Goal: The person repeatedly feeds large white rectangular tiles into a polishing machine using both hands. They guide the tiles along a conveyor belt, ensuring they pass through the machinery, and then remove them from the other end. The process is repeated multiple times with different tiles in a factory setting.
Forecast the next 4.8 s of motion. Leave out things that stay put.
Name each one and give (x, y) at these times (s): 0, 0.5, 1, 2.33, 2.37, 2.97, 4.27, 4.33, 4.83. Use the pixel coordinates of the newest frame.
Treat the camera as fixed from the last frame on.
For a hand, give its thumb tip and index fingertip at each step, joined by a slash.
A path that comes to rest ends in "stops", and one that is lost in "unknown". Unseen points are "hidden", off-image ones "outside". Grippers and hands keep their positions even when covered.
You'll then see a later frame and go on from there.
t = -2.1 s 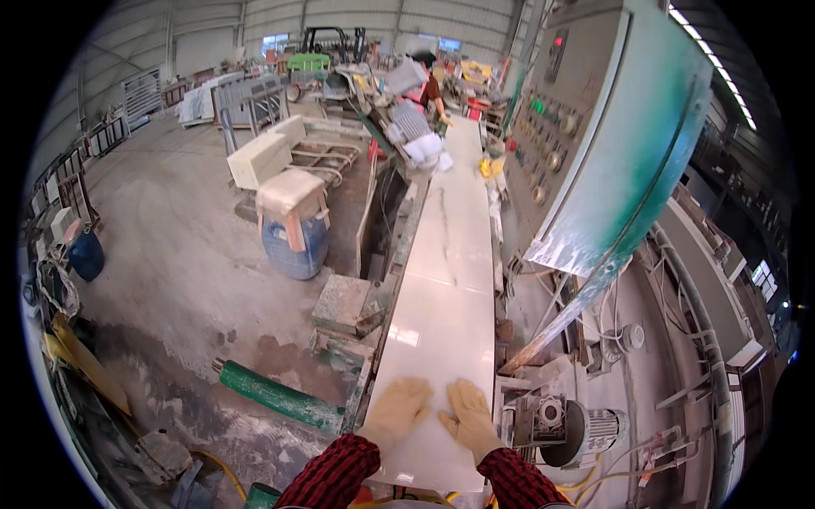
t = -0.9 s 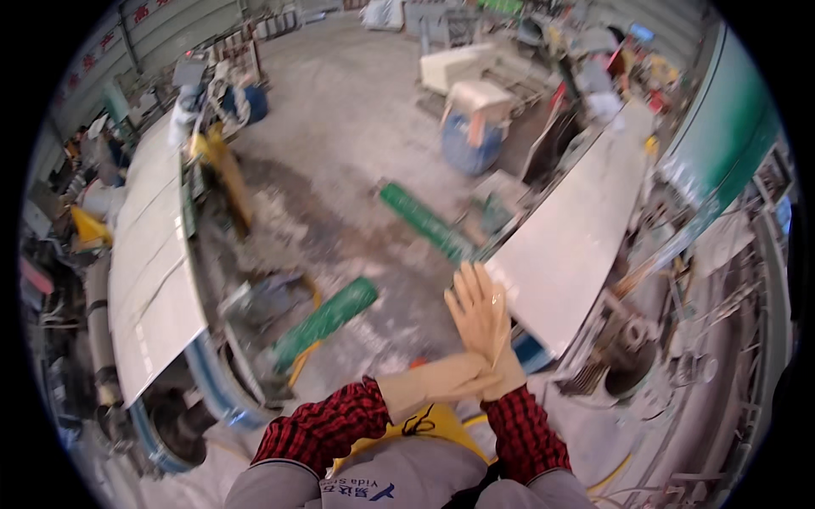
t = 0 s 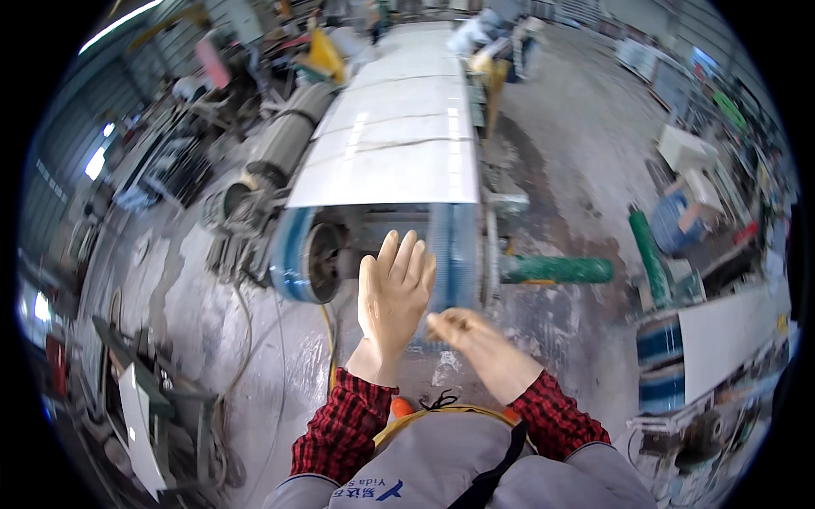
white marble tile with a dark vein: (388, 172) (388, 172) (388, 172) (385, 182) (385, 182) (382, 183) stops
left hand: (366, 263)/(393, 236) (264, 278)/(289, 250) (290, 255)/(294, 252) (319, 224)/(313, 209) (319, 224)/(313, 209) (313, 225)/(310, 211) (313, 231)/(309, 216) stops
right hand: (434, 315)/(429, 327) (302, 349)/(325, 360) (377, 258)/(386, 272) (464, 223)/(467, 208) (464, 222)/(467, 207) (456, 217)/(458, 204) (455, 221)/(457, 206) stops

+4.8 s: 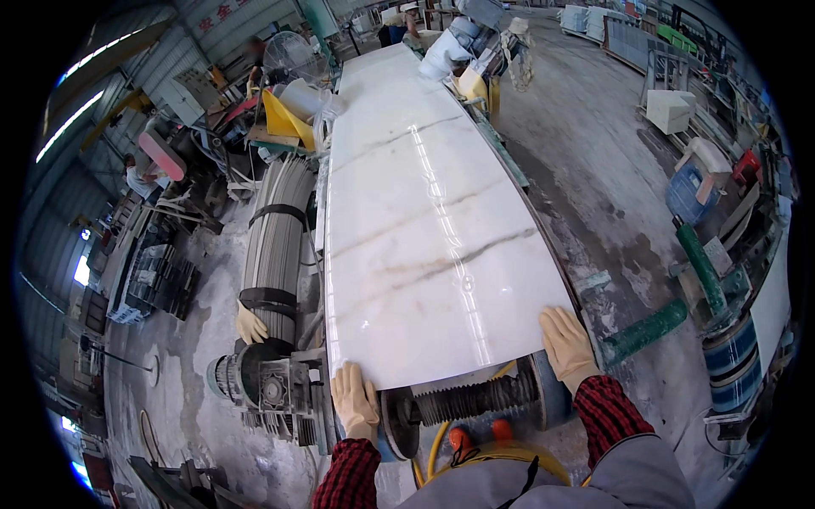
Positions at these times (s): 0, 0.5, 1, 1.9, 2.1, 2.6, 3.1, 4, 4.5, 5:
white marble tile with a dark vein: (439, 317) (440, 319) (440, 322) (442, 327) (442, 327) (443, 331) (444, 330) (444, 335) stops
left hand: (368, 383)/(354, 366) (369, 385)/(355, 368) (369, 388)/(356, 371) (371, 392)/(358, 375) (371, 393)/(358, 376) (371, 395)/(359, 379) (371, 398)/(358, 381) (371, 403)/(358, 384) stops
right hand: (547, 335)/(545, 316) (547, 337)/(546, 320) (548, 339)/(547, 323) (550, 343)/(548, 326) (550, 344)/(549, 327) (551, 348)/(549, 329) (551, 350)/(550, 333) (552, 355)/(552, 338) stops

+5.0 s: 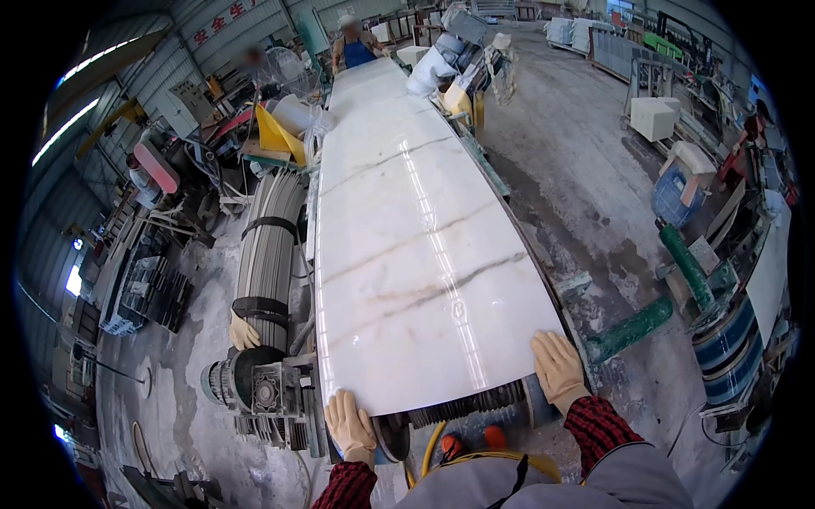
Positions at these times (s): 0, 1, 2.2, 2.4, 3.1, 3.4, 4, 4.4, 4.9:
white marble tile with a dark vein: (430, 340) (437, 350) (436, 358) (431, 359) (442, 359) (435, 363) (435, 355) (455, 390) (456, 396)
left hand: (362, 411)/(350, 394) (360, 374)/(346, 352) (364, 370)/(352, 353) (369, 369)/(355, 350) (491, 348)/(488, 321) (457, 398)/(459, 370) (397, 414)/(411, 390) (403, 450)/(417, 432) (418, 471)/(422, 446)
right hand: (538, 360)/(537, 343) (517, 318)/(522, 291) (433, 359)/(437, 331) (445, 378)/(445, 353) (492, 447)/(504, 429) (476, 445)/(479, 434) (461, 389)/(458, 389) (468, 428)/(472, 431) (470, 445)/(468, 446)

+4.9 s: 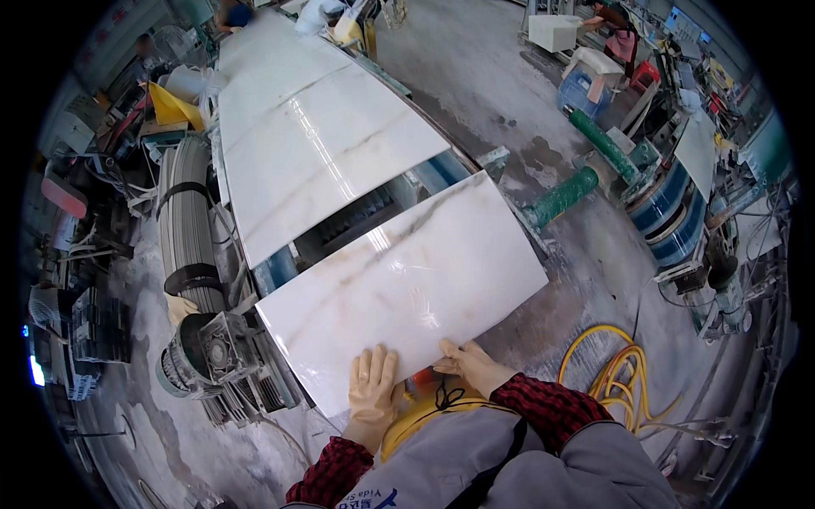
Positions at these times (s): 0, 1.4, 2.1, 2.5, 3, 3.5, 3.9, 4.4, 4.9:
white marble tile with a dark vein: (407, 293) (497, 259) (718, 213) (710, 235) (693, 199) (695, 180) (695, 183) (698, 182) (707, 171)
left hand: (399, 386)/(393, 353) (358, 272)/(337, 284) (604, 187)/(599, 204) (624, 213)/(619, 227) (640, 196)/(637, 207) (652, 186)/(648, 198) (643, 195)/(638, 207) (641, 195)/(636, 206) (666, 205)/(672, 194)
right hand: (440, 340)/(438, 347) (461, 332)/(451, 331) (681, 235)/(671, 236) (689, 259)/(678, 263) (688, 240)/(679, 253) (683, 260)/(672, 270) (676, 265)/(663, 275) (679, 259)/(669, 271) (678, 216)/(688, 210)

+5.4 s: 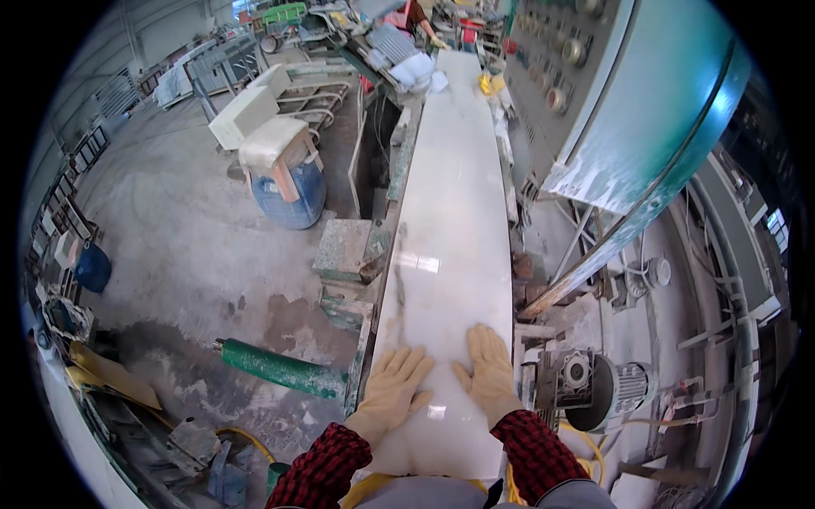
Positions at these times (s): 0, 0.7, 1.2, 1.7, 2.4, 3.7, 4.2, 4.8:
white marble tile with a dark vein: (443, 350) (425, 390) (436, 382) (429, 373) stops
left hand: (427, 392)/(428, 359) (301, 457)/(284, 443) outside/(280, 508) outside outside unknown
right hand: (455, 364)/(472, 331) (374, 437)/(367, 412) (405, 426)/(392, 407) (497, 406)/(485, 392) outside/(359, 498) outside outside outside

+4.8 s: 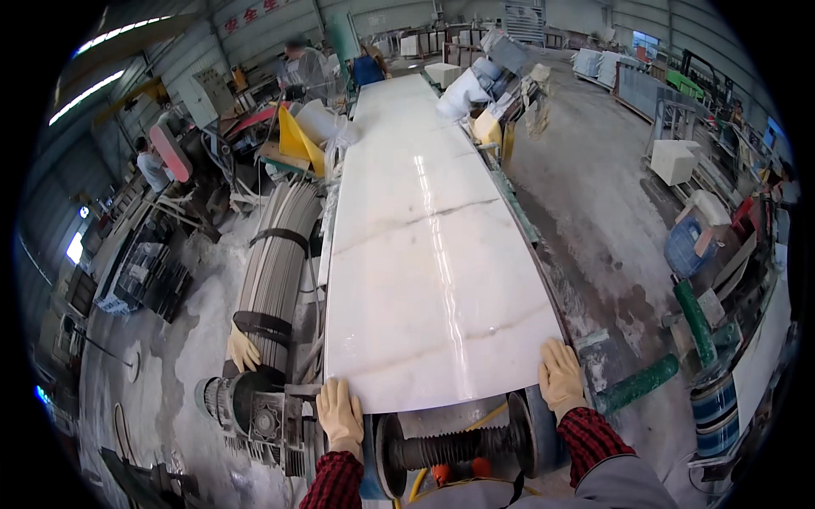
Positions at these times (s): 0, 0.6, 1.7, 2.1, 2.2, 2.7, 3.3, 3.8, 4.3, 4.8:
white marble tile with a faint tan vein: (439, 337) (441, 338) (440, 345) (438, 346) (438, 345) (439, 347) (439, 351) (440, 352) (440, 355) (443, 360)
right hand: (543, 364)/(545, 350) (542, 366)/(544, 354) (545, 371)/(547, 357) (545, 373)/(547, 359) (545, 374)/(547, 359) (547, 376)/(548, 361) (547, 378)/(549, 364) (547, 381)/(548, 365) stops

